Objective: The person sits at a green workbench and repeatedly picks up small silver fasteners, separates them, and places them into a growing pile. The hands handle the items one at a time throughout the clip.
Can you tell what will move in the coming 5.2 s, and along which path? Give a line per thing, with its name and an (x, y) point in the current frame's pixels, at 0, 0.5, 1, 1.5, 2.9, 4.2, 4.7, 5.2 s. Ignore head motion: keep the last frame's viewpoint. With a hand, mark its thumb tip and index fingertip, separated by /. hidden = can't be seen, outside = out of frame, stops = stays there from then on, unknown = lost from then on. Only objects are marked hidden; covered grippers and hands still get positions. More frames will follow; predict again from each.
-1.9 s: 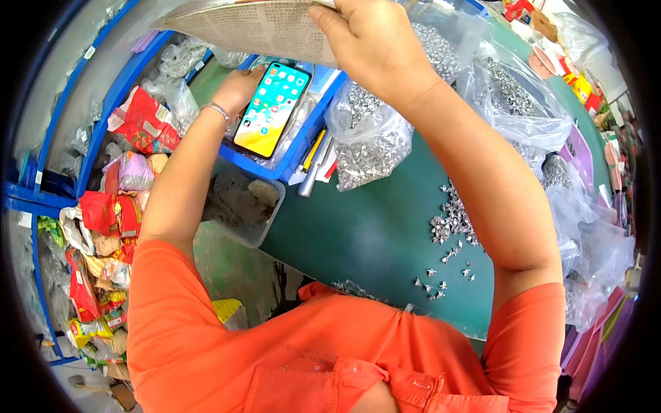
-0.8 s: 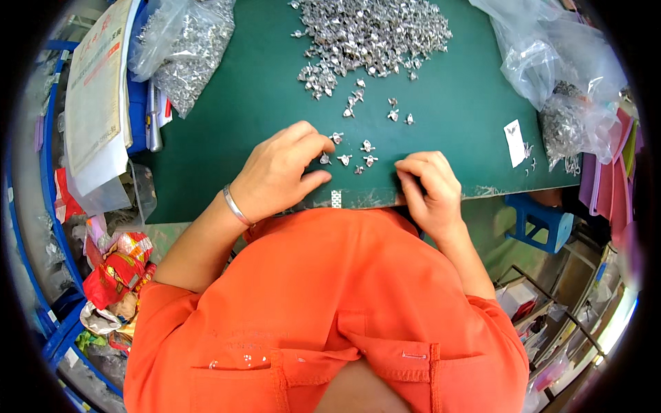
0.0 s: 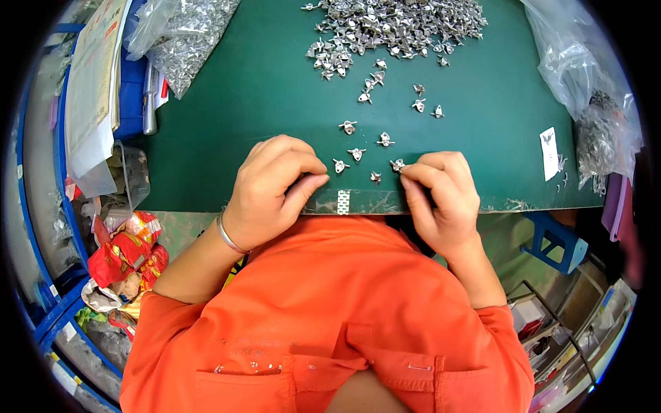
small silver fastener: (340, 165) (343, 169) (347, 173) (351, 182) (357, 184) stops
small silver fastener: (397, 165) (384, 182) stops
small silver fastener: (376, 178) (376, 178) (381, 172) (379, 175) (371, 198) stops
small silver fastener: (385, 139) (385, 139) (385, 139) (385, 139) (383, 146) (362, 156) (378, 156) (379, 154)
small silver fastener: (356, 154) (356, 154) (356, 154) (356, 154) hidden (335, 147) hidden hidden
left hand: (317, 176)/(318, 169) (325, 171)/(327, 168) (335, 183)/(336, 172) (340, 188)/(341, 184) (347, 156)/(353, 148) (322, 110)/(353, 122) (285, 44)/(308, 54) (281, 47)/(303, 56)
right hand: (405, 181)/(406, 171) (410, 167)/(412, 157) (386, 184)/(390, 177) (388, 184)/(388, 180) (392, 153)/(392, 139) (365, 167)/(371, 139) (385, 141)/(385, 137) (398, 118)/(395, 107)

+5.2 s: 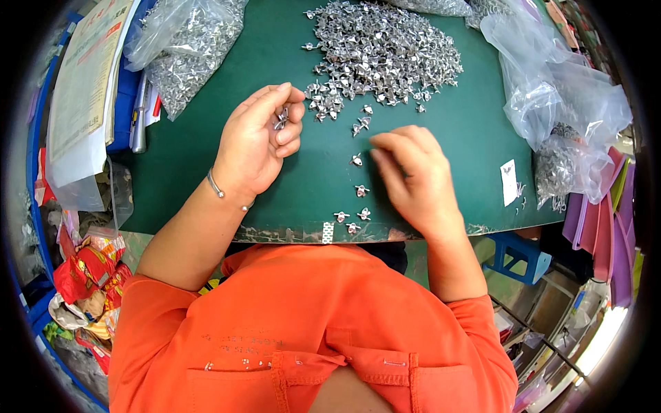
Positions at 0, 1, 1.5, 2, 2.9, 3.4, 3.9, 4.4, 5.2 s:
small silver fastener: (362, 191) (362, 191) (362, 191) (362, 191) (362, 191) (362, 191) (346, 192) hidden hidden
handful of silver fasteners: (281, 119) (278, 119) (275, 119) (272, 119) (269, 116) (310, 157) hidden hidden (352, 122)
small silver fastener: (411, 153) (406, 153) (396, 178) (396, 178) (392, 202) (395, 203) (366, 200) hidden hidden
left hand: (281, 83)/(300, 94) (276, 88)/(294, 97) (271, 88)/(292, 98) (267, 88)/(286, 96) (265, 85)/(285, 93) (343, 167)/(344, 155) (336, 190)/(334, 183) (341, 216)/(343, 191) (349, 136)/(345, 128)
right hand: (378, 157)/(377, 148) (415, 163)/(419, 152) (431, 163)/(432, 151) (442, 171)/(446, 165) (397, 188)/(398, 182) (396, 206)/(400, 191) (374, 211)/(376, 206) (365, 226)/(364, 197) (412, 140)/(408, 130)

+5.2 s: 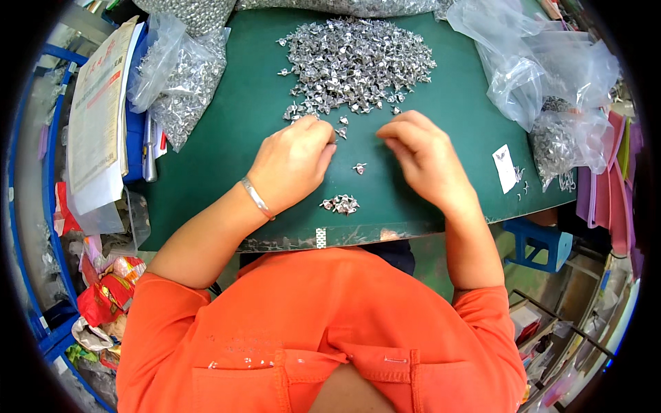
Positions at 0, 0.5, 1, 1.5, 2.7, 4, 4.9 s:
left hand: (332, 147)/(326, 141) (308, 156)/(306, 152) (338, 191)/(332, 187) (323, 168)/(318, 168) (311, 148)/(309, 138) (317, 154)/(313, 146) (315, 149)/(315, 144)
right hand: (390, 141)/(384, 133) (380, 161)/(378, 152) (349, 137)/(346, 128) (359, 159)/(355, 147) (370, 168)/(368, 162) (358, 183)/(351, 177) (362, 184)/(363, 177)

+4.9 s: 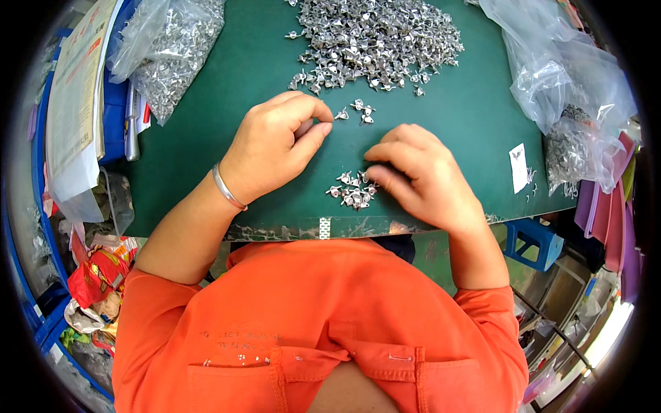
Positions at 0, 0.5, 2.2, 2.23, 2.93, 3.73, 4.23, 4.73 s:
right hand: (374, 170)/(377, 162) (406, 134)/(404, 126) (384, 155)/(383, 148) (389, 153)/(388, 145) (387, 158)/(386, 149) (372, 185)/(370, 173) (407, 125)/(403, 117) (367, 116)/(362, 105)

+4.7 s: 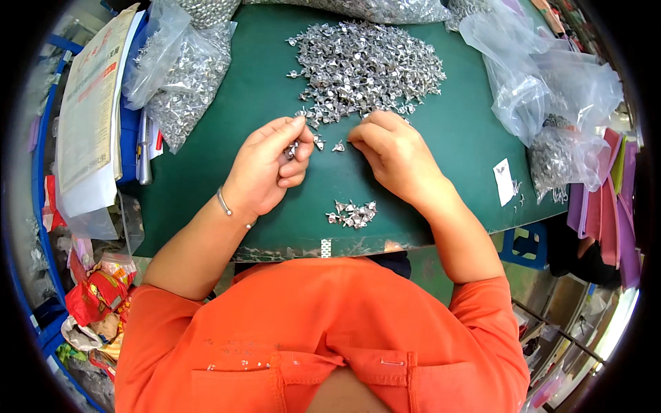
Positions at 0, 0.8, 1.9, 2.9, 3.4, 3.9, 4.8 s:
handful of silver fasteners: (291, 150) hidden (277, 165) (285, 169) (289, 172) hidden hidden
left hand: (295, 116)/(306, 135) (295, 156)/(297, 156) (303, 161)/(304, 159) (320, 173)/(322, 164) (308, 169)/(306, 161) (323, 154)/(322, 150) (330, 191)/(328, 184)
right hand: (360, 146)/(355, 137) (402, 144)/(398, 136) (369, 195)/(367, 189) (360, 173)/(356, 165) (363, 147)/(362, 144) (371, 172)/(369, 163) (358, 202)/(352, 193)

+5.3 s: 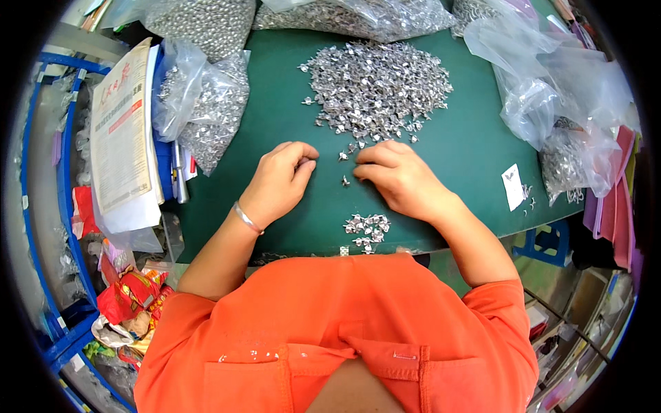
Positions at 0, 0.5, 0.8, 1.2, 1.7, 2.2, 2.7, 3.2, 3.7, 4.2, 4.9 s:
handful of silver fasteners: hidden hidden hidden hidden (323, 176) (320, 177) (329, 185) (334, 183) (339, 181) (336, 170) (338, 170)
small silver fastener: (345, 181) (345, 181) (346, 187) (351, 186) (351, 186) (351, 186) (352, 185) (353, 190) (357, 182) (358, 172) (365, 173)
small silver fastener: hidden (377, 173) (372, 171) (373, 181) (373, 181) (373, 181) (373, 181) (373, 188) (368, 204) stops
left hand: (310, 161)/(313, 153) (330, 174)/(332, 167) (338, 186)/(339, 178) (346, 174)/(349, 167) (337, 178)/(339, 172) (335, 177)/(338, 173) (344, 186)/(345, 178) (339, 184)/(342, 178) (354, 185)/(349, 181) (354, 175)/(358, 167) (355, 173)/(358, 166)
right hand: (373, 177)/(359, 167) (390, 181)/(390, 173) (383, 187)/(383, 179) (389, 190)/(389, 186) (388, 196)/(388, 188) (388, 196)/(396, 192) (390, 181)/(388, 171) (378, 189)/(379, 183) (393, 178)/(396, 171) (391, 191)/(389, 186) (389, 173)/(387, 169)

